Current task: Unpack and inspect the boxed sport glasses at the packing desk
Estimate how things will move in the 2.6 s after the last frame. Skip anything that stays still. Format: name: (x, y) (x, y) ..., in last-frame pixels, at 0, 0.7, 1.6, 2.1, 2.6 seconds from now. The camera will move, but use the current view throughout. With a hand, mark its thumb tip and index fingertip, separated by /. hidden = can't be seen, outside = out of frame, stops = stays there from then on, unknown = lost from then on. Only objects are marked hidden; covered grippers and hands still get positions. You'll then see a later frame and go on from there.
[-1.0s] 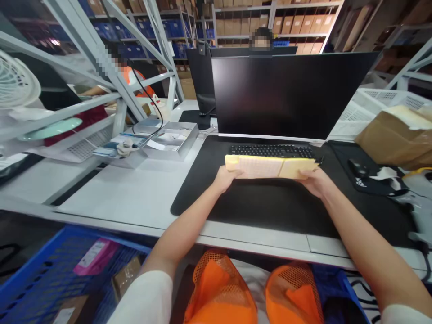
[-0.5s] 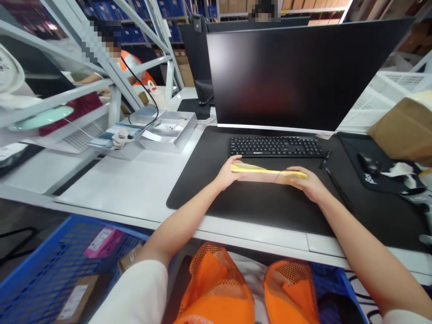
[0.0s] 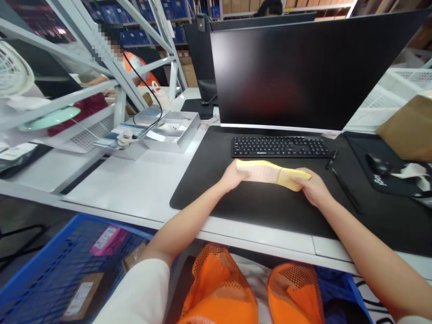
stack of yellow paper slips: (273, 175) (272, 174) (270, 177) (216, 138) (196, 142)
left hand: (251, 175)/(246, 165) (250, 173)/(246, 162) (250, 180)/(251, 172) (210, 140)/(208, 135) (194, 139)/(191, 136)
right hand: (292, 178)/(295, 172) (291, 182)/(290, 166) (295, 173)/(294, 170) (339, 151)/(342, 147) (364, 159)/(375, 152)

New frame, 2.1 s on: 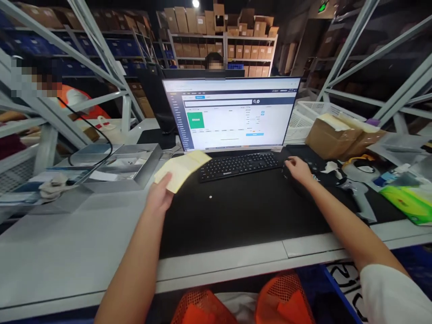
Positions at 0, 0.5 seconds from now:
stack of yellow paper slips: (181, 168) (159, 175)
left hand: (175, 172)/(172, 167) (157, 173)/(153, 170)
right hand: (286, 162)/(287, 159) (304, 164)/(309, 158)

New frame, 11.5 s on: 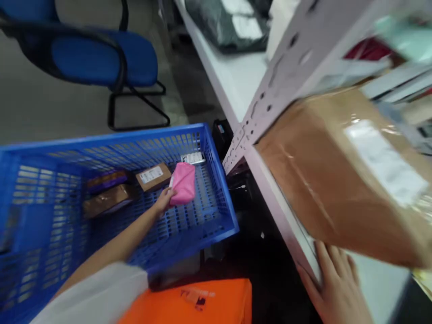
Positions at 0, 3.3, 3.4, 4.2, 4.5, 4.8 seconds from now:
pink plastic parcel: (183, 183) (350, 93) stops
silver sport glasses box: (193, 158) (180, 180) (176, 168) hidden hidden hidden
left hand: (180, 188)/(176, 186) (172, 192)/(182, 193) (159, 191)/(176, 189) unknown

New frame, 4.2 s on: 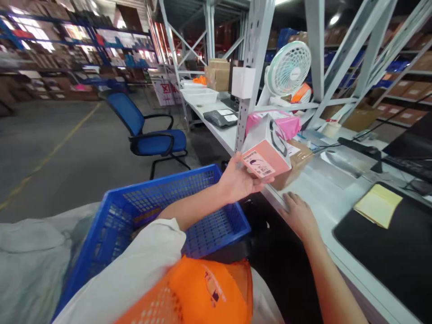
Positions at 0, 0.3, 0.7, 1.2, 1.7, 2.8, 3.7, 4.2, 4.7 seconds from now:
silver sport glasses box: (266, 148) (276, 149) (295, 134) (287, 143) (284, 141) stops
flat cardboard box with white label: (181, 210) (181, 210) (181, 210) (181, 210) (181, 210) (182, 208) (183, 212) (192, 217) (196, 215)
left hand: (241, 152)/(264, 163) (264, 156)/(273, 163) (274, 165)/(262, 140) (282, 148)/(270, 137) (266, 173)/(267, 161) (187, 208)/(181, 210) (191, 218)/(181, 215) (200, 213)/(186, 217) (205, 208)/(194, 211)

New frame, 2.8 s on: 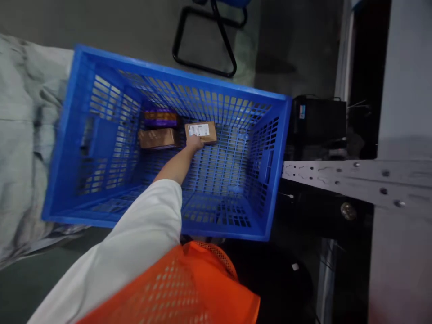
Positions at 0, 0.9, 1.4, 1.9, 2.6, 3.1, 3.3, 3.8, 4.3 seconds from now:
flat cardboard box with white label: (200, 133) (202, 135) (209, 147) (214, 155) (282, 284) hidden hidden hidden hidden
left hand: (205, 143)/(198, 138) (207, 153)/(196, 142) (220, 153)/(201, 146) (228, 159)/(213, 150) outside/(291, 241) unknown

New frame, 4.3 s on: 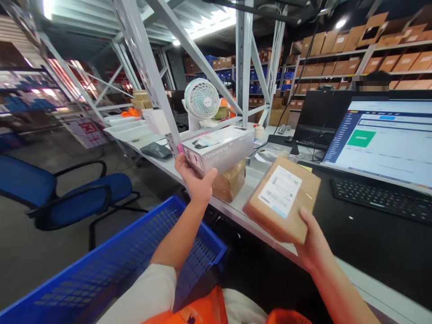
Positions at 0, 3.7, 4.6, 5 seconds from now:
silver sport glasses box: (218, 149) (222, 133) (222, 133) (218, 130)
flat cardboard box with white label: (283, 198) (222, 155) stops
taped cardboard box with shipping label: hidden (179, 206) (156, 121) (167, 101)
left hand: (214, 169)/(183, 154) (143, 181)/(141, 173) (171, 152)/(130, 129) (181, 130)/(152, 106)
right hand: (299, 207)/(293, 199) (172, 239)/(205, 192) (170, 136)/(174, 130) (205, 136)/(211, 124)

